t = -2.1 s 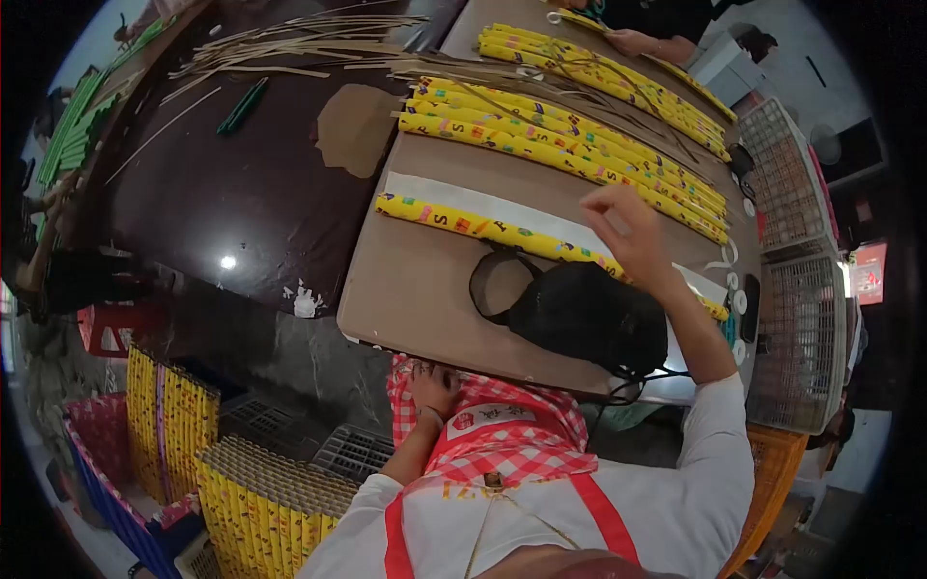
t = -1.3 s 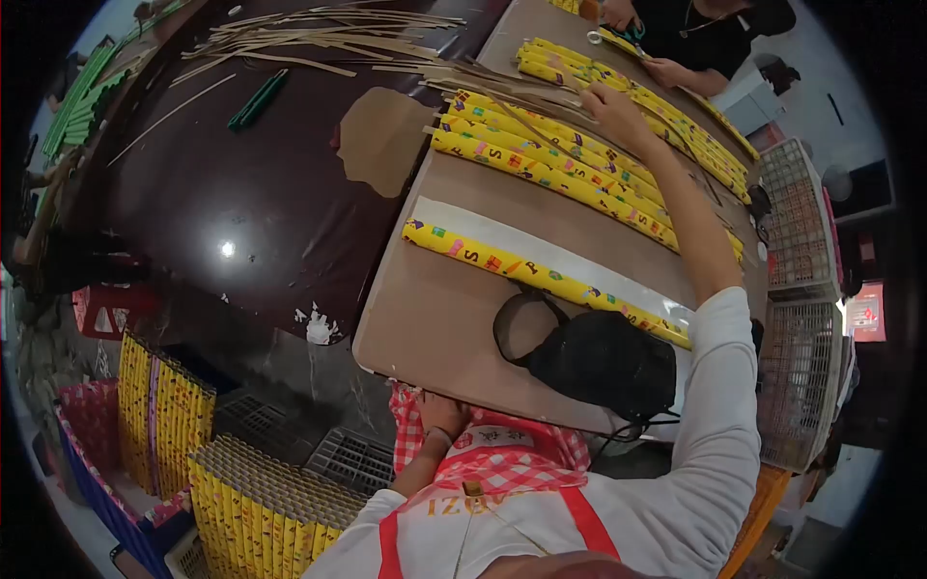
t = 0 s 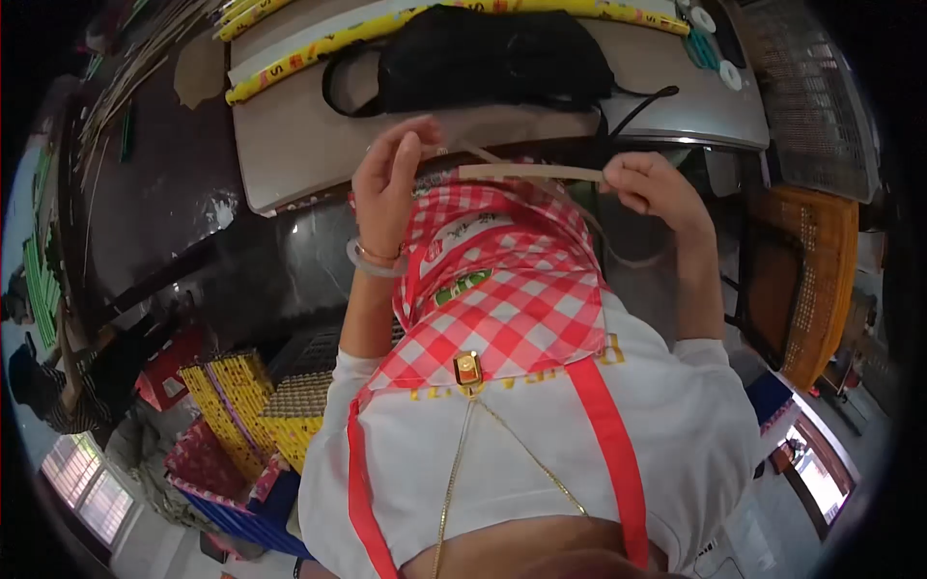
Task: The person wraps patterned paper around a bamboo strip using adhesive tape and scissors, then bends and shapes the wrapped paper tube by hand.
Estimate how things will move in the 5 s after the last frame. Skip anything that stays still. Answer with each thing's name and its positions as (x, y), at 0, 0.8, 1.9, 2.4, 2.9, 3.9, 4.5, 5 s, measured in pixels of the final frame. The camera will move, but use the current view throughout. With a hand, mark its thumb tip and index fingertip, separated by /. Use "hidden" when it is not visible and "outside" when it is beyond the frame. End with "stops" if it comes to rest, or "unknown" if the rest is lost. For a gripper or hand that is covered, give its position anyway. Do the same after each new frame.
long thin brown strip: (579, 175) (554, 204) (360, 1) (319, 19) (326, 24) (325, 26) (326, 25) (339, 18)
left hand: (411, 136)/(428, 123) (435, 220)/(429, 208) (235, 83)/(227, 85) stops
right hand: (608, 174)/(607, 192) (574, 209)/(571, 197) outside outside (374, 7)/(386, 9) (370, 9)/(381, 12) stops

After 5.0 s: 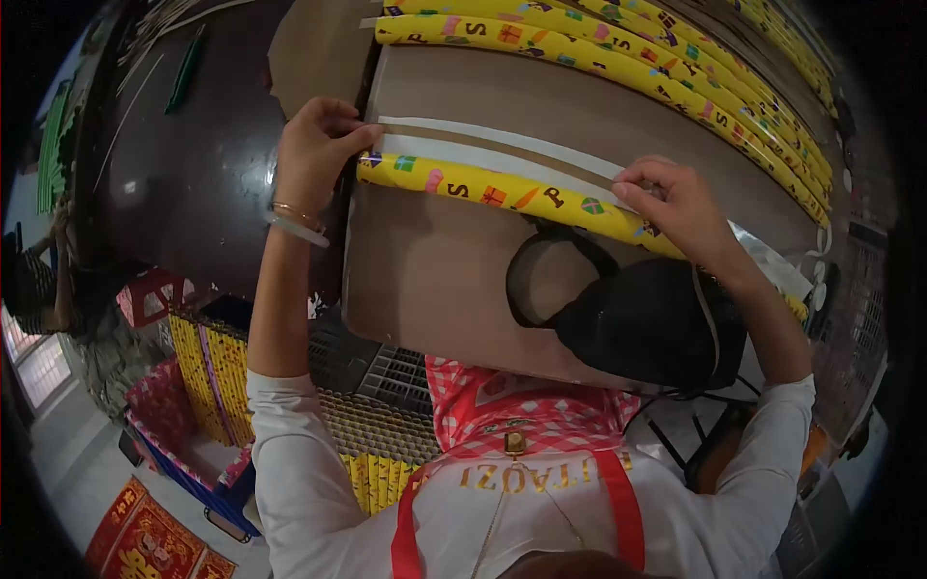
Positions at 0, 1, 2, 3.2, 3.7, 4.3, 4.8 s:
long thin brown strip: (579, 171) (583, 171) (604, 182) (648, 192) (644, 189) (623, 183) (604, 178)
right hand: (623, 189)/(622, 186) (628, 191)/(624, 193) (639, 195)/(639, 186) (676, 206)/(682, 210) (673, 199)/(680, 212) (671, 202)/(689, 210) (682, 199)/(687, 188)

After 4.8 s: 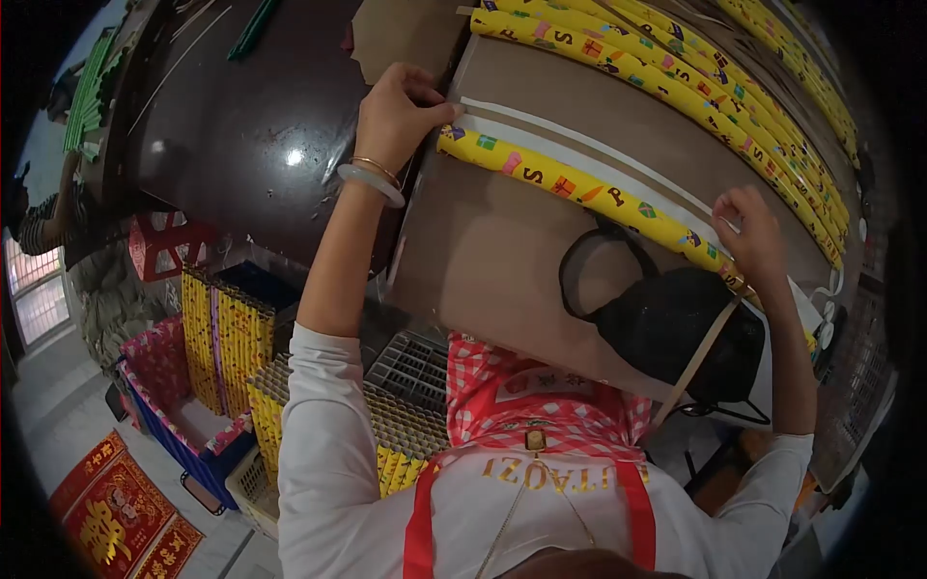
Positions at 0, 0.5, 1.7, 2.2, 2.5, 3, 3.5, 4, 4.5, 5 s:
long thin brown strip: (659, 188) (698, 346) (688, 207) (694, 214) (691, 210) (703, 219) (711, 223) (717, 228) (719, 230) (732, 247)
left hand: (457, 111)/(430, 84) (456, 111)/(430, 86) (454, 101)/(430, 76) (682, 199)/(671, 172) (667, 188)/(662, 154) (691, 199)/(704, 196) (683, 207)/(682, 208) (693, 220)/(685, 220) stops
right hand: (719, 219)/(724, 210) (519, 108)/(487, 106) (727, 236)/(713, 234) (714, 236)/(725, 228) (715, 235)/(724, 234) (729, 236)/(714, 240) (810, 335)/(809, 325) (796, 306)/(801, 304) (824, 342)/(828, 342) (759, 298)/(765, 277)

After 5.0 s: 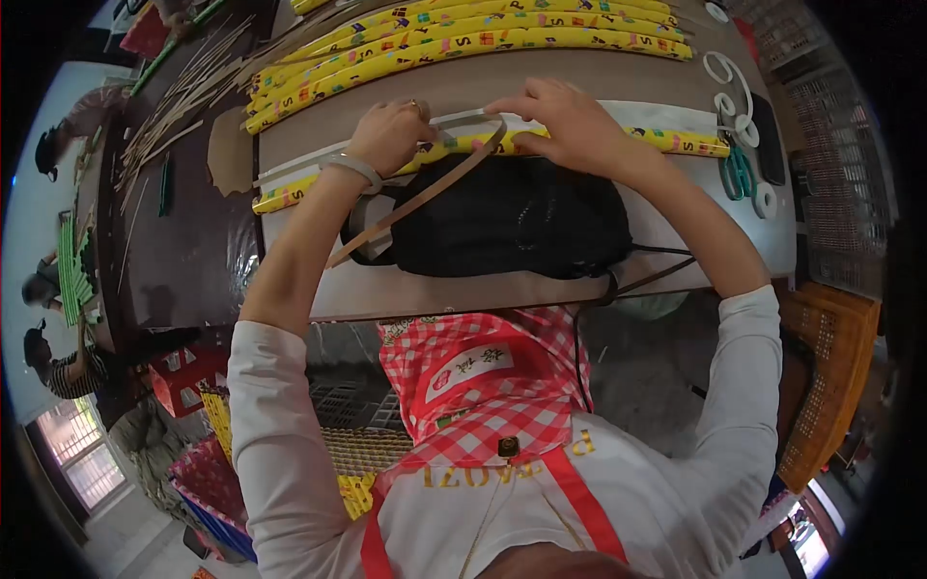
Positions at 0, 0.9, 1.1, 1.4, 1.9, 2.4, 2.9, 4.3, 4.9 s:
long thin brown strip: (463, 122) (522, 164) (521, 165) (521, 166) (516, 166) (518, 164) (480, 153) (562, 118) (562, 118)
left hand: (424, 138)/(434, 135) (424, 144)/(433, 123) (420, 143)/(430, 125) (421, 138)/(431, 123) (423, 135)/(431, 123) (423, 137)/(430, 124) (423, 137)/(424, 134) (422, 119)/(433, 124) (573, 106)/(564, 96)
right hand: (522, 133)/(503, 113) (625, 103)/(631, 107) (624, 103)/(631, 105) (625, 104)/(632, 104) (624, 105)/(630, 108) (637, 106)/(653, 85) (494, 95)/(476, 42) (690, 155)/(698, 120) (698, 205)/(697, 198)

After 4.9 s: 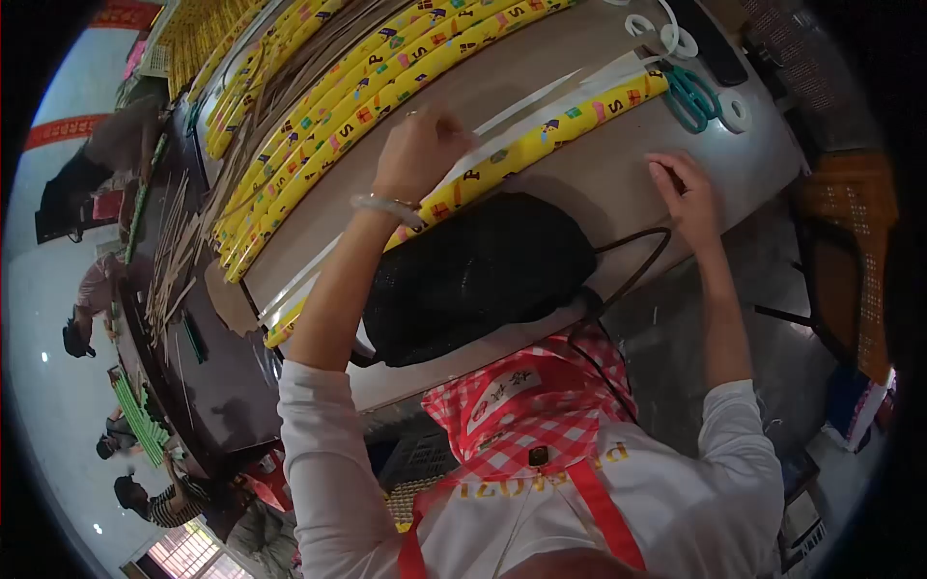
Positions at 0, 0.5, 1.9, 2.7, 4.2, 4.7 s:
left hand: (467, 142)/(455, 134) (495, 132)/(480, 115) (510, 127)/(527, 111) (527, 114)/(549, 103) (530, 105)/(544, 104) (595, 72)/(600, 76)
right hand: (654, 167)/(651, 158) (655, 166)/(654, 158) (652, 23)/(655, 17) (700, 5)/outside (643, 53)/(651, 53) (627, 43)/(636, 41)

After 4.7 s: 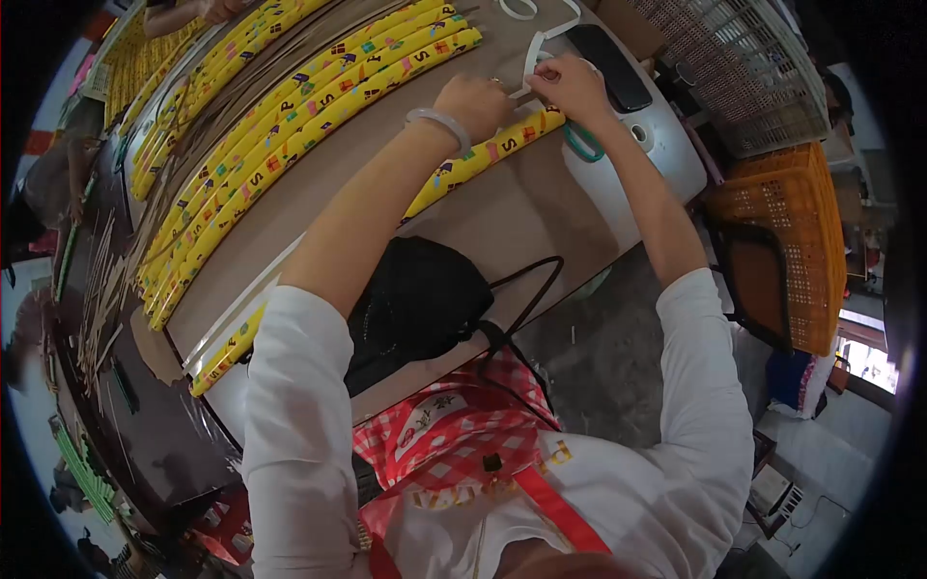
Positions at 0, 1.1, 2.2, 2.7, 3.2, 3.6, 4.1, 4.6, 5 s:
teal-handled scissors: (582, 139) (582, 139) (582, 139) (586, 119) (649, 171) (661, 184) (633, 178) (609, 130) (597, 127)
left hand: (493, 112)/(498, 115) (528, 111)/(530, 100) (284, 420)/(267, 410) (392, 361)/(392, 344) (549, 163)/(542, 133) (551, 147)/(533, 97) (541, 148)/(526, 121) stops
right hand: (527, 81)/(538, 77) (598, 188)/(597, 175) (609, 173)/(608, 160) (600, 140)/(605, 114) (676, 190)/(631, 158) (680, 190)/(640, 154) (619, 188)/(621, 145) (602, 140)/(601, 132) (593, 143)/(597, 133)

